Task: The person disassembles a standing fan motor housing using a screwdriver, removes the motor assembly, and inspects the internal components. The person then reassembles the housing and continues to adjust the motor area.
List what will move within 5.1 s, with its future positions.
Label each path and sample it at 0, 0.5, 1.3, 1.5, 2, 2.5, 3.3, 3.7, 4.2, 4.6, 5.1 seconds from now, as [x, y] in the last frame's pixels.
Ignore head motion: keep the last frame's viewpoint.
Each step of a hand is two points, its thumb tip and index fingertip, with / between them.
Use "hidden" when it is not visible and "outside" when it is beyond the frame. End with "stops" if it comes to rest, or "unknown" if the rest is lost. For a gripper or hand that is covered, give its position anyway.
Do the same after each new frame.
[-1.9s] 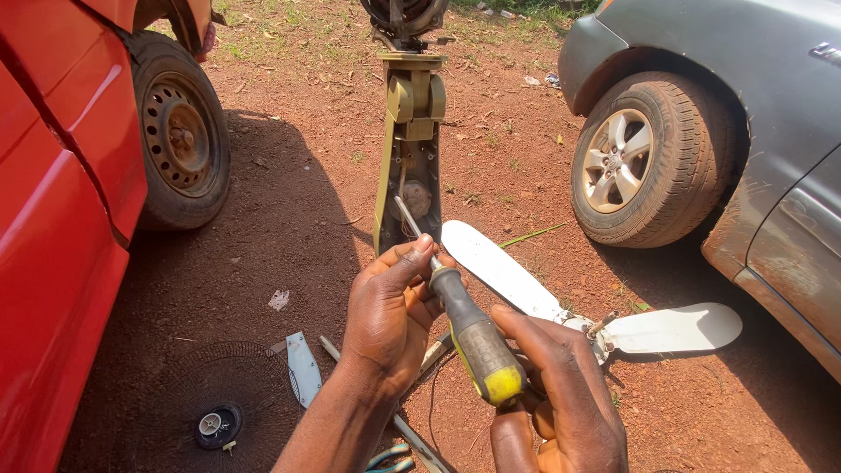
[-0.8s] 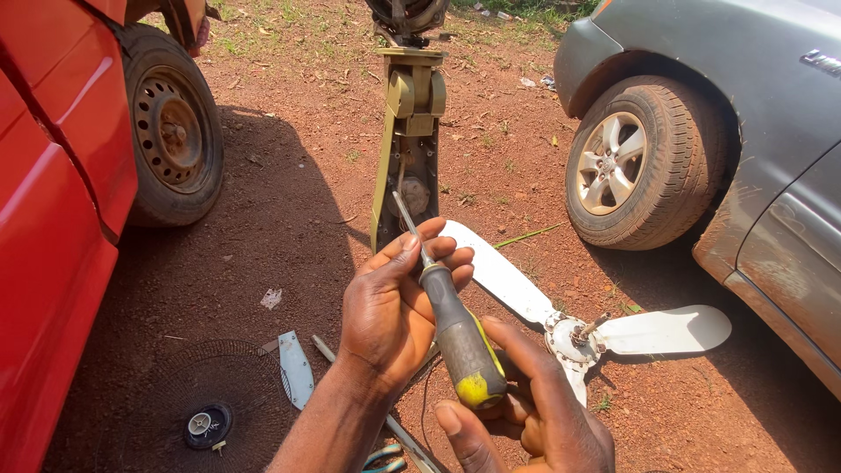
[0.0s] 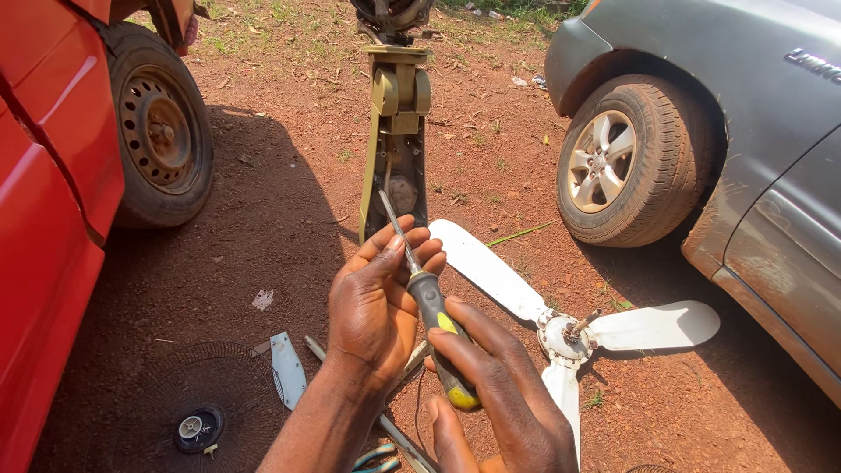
black and yellow screwdriver: [427, 292] [433, 292] [453, 286] [554, 252] [516, 264] [422, 193] [380, 206] [386, 203] [391, 216] [468, 265] [426, 232]
left hand: [393, 239]/[409, 219] [392, 240]/[372, 204] [404, 239]/[357, 190] [401, 241]/[358, 197] [401, 245]/[364, 194] [407, 265]/[368, 204] [404, 270]/[371, 202] [415, 268]/[367, 205] [375, 258]/[373, 230] [374, 238]/[374, 209] [363, 188]/[353, 179]
right hand: [440, 401]/[436, 337] [454, 389]/[445, 338] [481, 370]/[468, 314] [577, 358]/[629, 347] [473, 255]/[466, 230] [398, 193]/[386, 184] [378, 201]/[388, 198] [375, 186]/[385, 181] [376, 198]/[387, 180] [471, 239]/[426, 241] [396, 218]/[389, 209]

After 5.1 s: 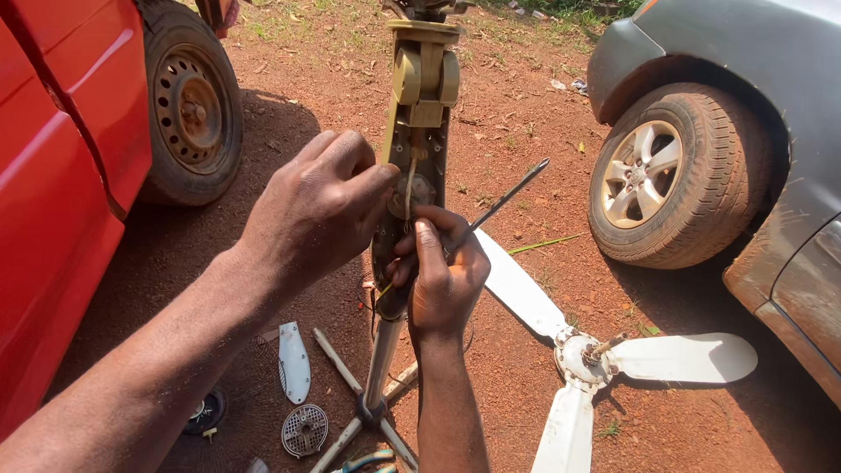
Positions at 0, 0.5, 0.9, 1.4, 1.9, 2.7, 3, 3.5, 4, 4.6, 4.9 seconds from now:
black and yellow screwdriver: [455, 246] [464, 257] [491, 266] [517, 265] [538, 278] [493, 267] [436, 234] [426, 220] [437, 219] [447, 216] [438, 210]
olive standing fan with exposed motor: [414, 192] [418, 198] [414, 199] [414, 196] [411, 200] [418, 210] [412, 202] [417, 191] [419, 193] [427, 191] [425, 182]
left hand: [392, 196]/[382, 186] [398, 211]/[387, 194] [383, 211]/[390, 191] [386, 195]/[379, 182] [379, 205]/[375, 179] [377, 220]/[371, 197] [333, 262]/[348, 252] [366, 260]/[375, 254] [374, 268]/[381, 258] [382, 272]/[386, 259] [387, 272]/[381, 258]
right hand: [423, 229]/[417, 219] [434, 232]/[427, 220] [464, 238]/[456, 224] [488, 239]/[478, 225] [516, 251]/[505, 234] [446, 237]/[438, 236] [406, 213]/[407, 200] [405, 197]/[409, 186] [410, 194]/[414, 182] [415, 197]/[423, 186] [412, 191]/[413, 181]

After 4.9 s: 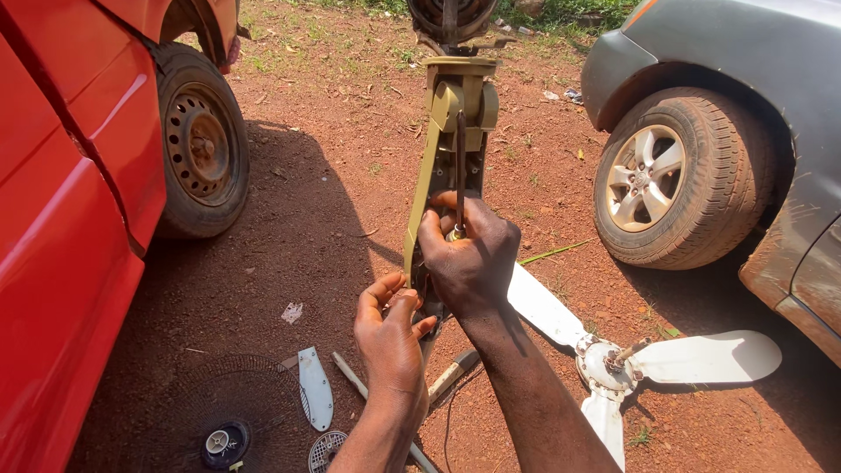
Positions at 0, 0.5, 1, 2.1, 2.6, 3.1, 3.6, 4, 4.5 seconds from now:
black and yellow screwdriver: [459, 231] [475, 232] [464, 233] [469, 236] [471, 229] [476, 231] [476, 234] [480, 244] [486, 313]
olive standing fan with exposed motor: [444, 205] [449, 210] [439, 209] [436, 209] [438, 211] [438, 212] [434, 218] [425, 219] [499, 354]
left hand: [409, 295]/[402, 280] [415, 295]/[413, 282] [430, 292]/[421, 254] [427, 291]/[433, 269] [428, 291]/[435, 271] [428, 293]/[434, 276] [429, 296]/[436, 276] [419, 290]/[429, 274] [396, 285]/[426, 301]
right hand: [432, 214]/[433, 204] [445, 213]/[449, 199] [437, 219]/[440, 203] [440, 219]/[443, 206] [438, 215]/[443, 204] [440, 218]/[449, 209] [436, 227]/[444, 216] [438, 225]/[446, 210] [438, 300]/[437, 285]

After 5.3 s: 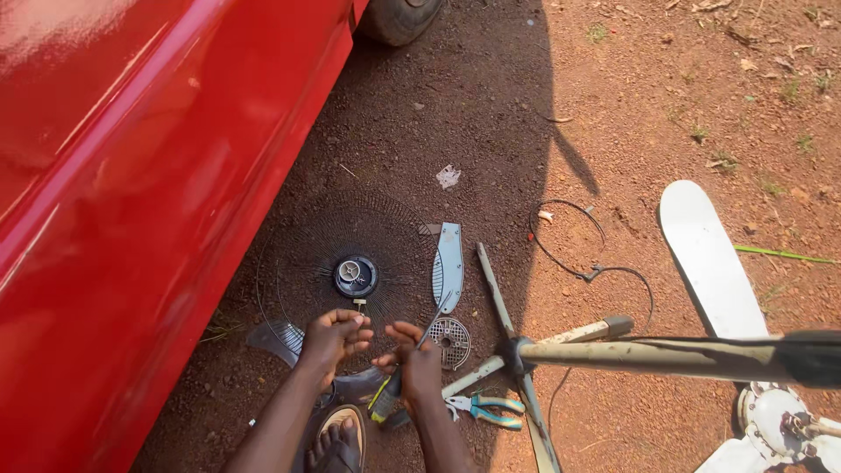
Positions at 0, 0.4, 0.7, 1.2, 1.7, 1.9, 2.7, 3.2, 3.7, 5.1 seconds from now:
black and yellow screwdriver: [406, 363] [439, 379] [440, 364] [539, 420] [632, 413] [628, 423] [638, 314] [628, 310] [643, 317] [645, 307]
olive standing fan with exposed motor: [815, 359] [815, 359] [815, 359] [815, 359] [815, 359] [815, 359] [832, 275] [793, 259] [807, 271] [691, 254]
small silver screw: [359, 319] [392, 273] [393, 261] hidden hidden hidden hidden hidden hidden hidden
left hand: [356, 318]/[359, 318] [388, 274]/[391, 270] [383, 262]/[392, 253] [396, 307]/[409, 287] [549, 261]/[562, 253] [549, 289]/[563, 277] [578, 326]/[579, 261] [572, 331]/[584, 264] [569, 328]/[585, 282] [534, 297]/[528, 266]
right hand: [394, 343]/[392, 326] [419, 359]/[418, 341] [423, 348]/[418, 324] [516, 413]/[501, 356] [622, 390]/[611, 343] [618, 398]/[607, 348] [622, 288]/[611, 243] [609, 286]/[603, 246] [615, 292]/[603, 261] [602, 274]/[613, 273]

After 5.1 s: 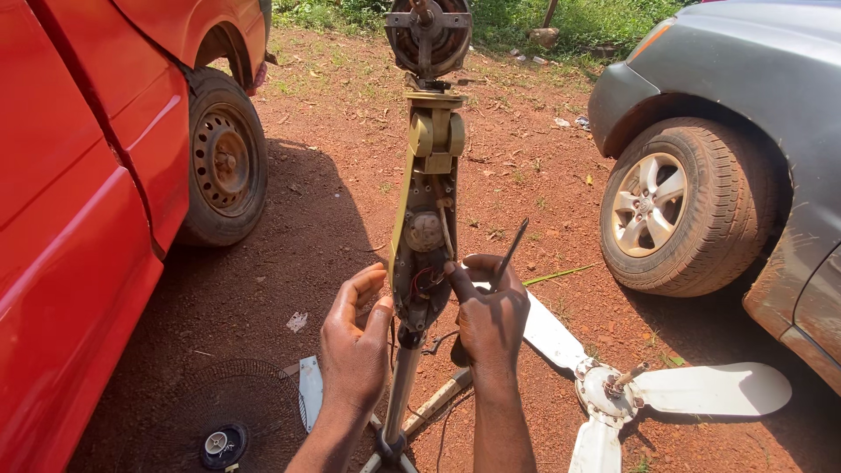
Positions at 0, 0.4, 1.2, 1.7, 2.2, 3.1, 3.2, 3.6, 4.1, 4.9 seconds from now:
black and yellow screwdriver: [490, 292] [489, 296] [474, 276] [470, 288] [488, 284] [483, 345] [485, 343] [492, 425] outside outside
olive standing fan with exposed motor: [423, 230] [423, 230] [426, 231] [415, 258] [404, 260] [429, 285] [430, 285] [436, 287] [416, 291] [439, 300]
left hand: [383, 301]/[381, 273] [392, 306]/[392, 288] [414, 326]/[410, 307] [394, 290]/[387, 273] [408, 299]/[403, 270] [403, 293]/[415, 289] [403, 292]/[411, 287] [413, 297]/[409, 294] [390, 296]/[386, 266] [281, 451]/[358, 401]
right hand: [448, 269]/[463, 268] [446, 277]/[454, 268] [450, 249]/[441, 247] [443, 262]/[436, 261] [419, 295]/[457, 231] [436, 335]/[468, 287] [437, 332]/[465, 287] [477, 373]/[468, 347] outside/[451, 457] outside/[460, 401]

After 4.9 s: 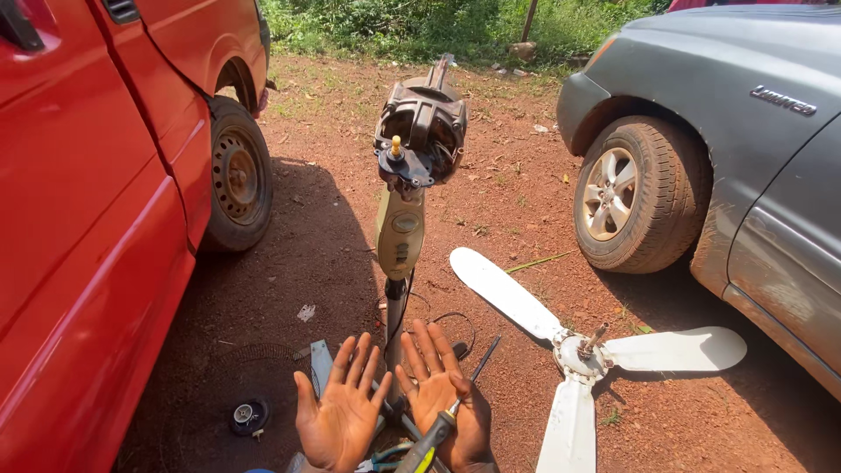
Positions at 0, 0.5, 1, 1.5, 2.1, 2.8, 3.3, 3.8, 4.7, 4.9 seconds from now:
black and yellow screwdriver: [449, 415] [450, 427] [443, 398] [455, 395] [417, 369] [425, 374] [431, 377] [467, 269] [433, 250] [430, 254]
olive standing fan with exposed motor: [402, 226] [402, 226] [402, 226] [402, 226] [402, 226] [402, 226] [396, 251] [396, 243] [396, 219] [398, 224]
left hand: [294, 364]/[353, 334] [290, 387]/[356, 351] [314, 355]/[368, 331] [420, 400]/[425, 414] [380, 362]/[396, 362] [325, 325]/[333, 320] [434, 139]/[435, 103] [383, 234]/[373, 202] [385, 254]/[369, 210] [385, 254]/[369, 215]
right hand: [456, 365]/[433, 320] [457, 375]/[429, 334] [453, 351]/[427, 315] [459, 355]/[438, 327] [391, 361]/[389, 363] unknown

